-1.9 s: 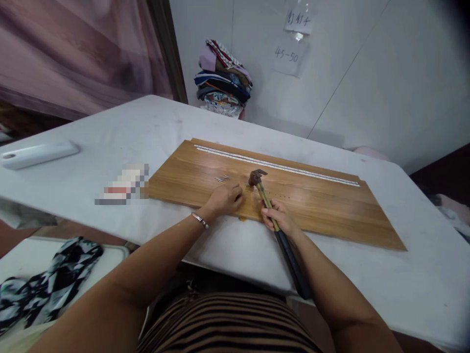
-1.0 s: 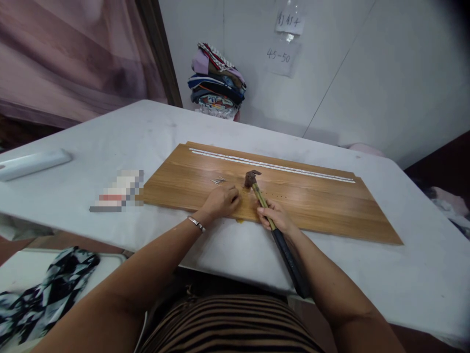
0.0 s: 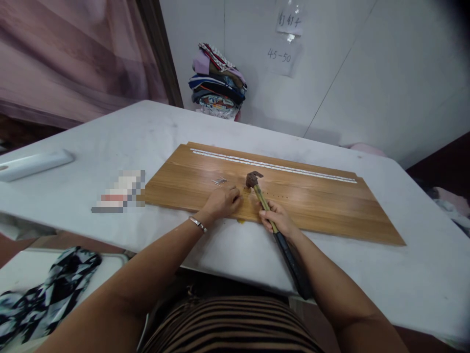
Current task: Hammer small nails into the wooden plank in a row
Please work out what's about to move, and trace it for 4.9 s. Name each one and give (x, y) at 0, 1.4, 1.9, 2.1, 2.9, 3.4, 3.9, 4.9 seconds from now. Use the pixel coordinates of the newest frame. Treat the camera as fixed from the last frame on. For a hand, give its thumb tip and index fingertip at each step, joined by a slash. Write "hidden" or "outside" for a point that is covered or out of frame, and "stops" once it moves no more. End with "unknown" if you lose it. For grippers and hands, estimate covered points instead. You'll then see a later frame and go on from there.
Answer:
left hand: (240, 197)/(236, 202) (240, 196)/(235, 202) (239, 197)/(235, 202) (238, 197)/(234, 203) (216, 186)/(219, 187) (218, 186)/(221, 189) (219, 184)/(218, 187) (228, 190)/(230, 189)

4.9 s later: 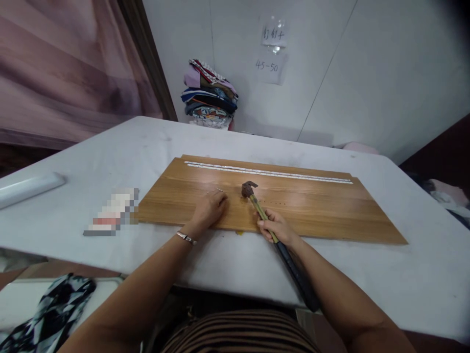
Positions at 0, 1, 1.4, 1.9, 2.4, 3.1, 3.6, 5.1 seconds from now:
left hand: (224, 201)/(226, 200) (211, 197)/(213, 199) (226, 196)/(229, 194) (234, 201)/(236, 200) (234, 203)/(234, 203) (234, 203)/(238, 201) (234, 205)/(235, 206) (223, 196)/(224, 192)

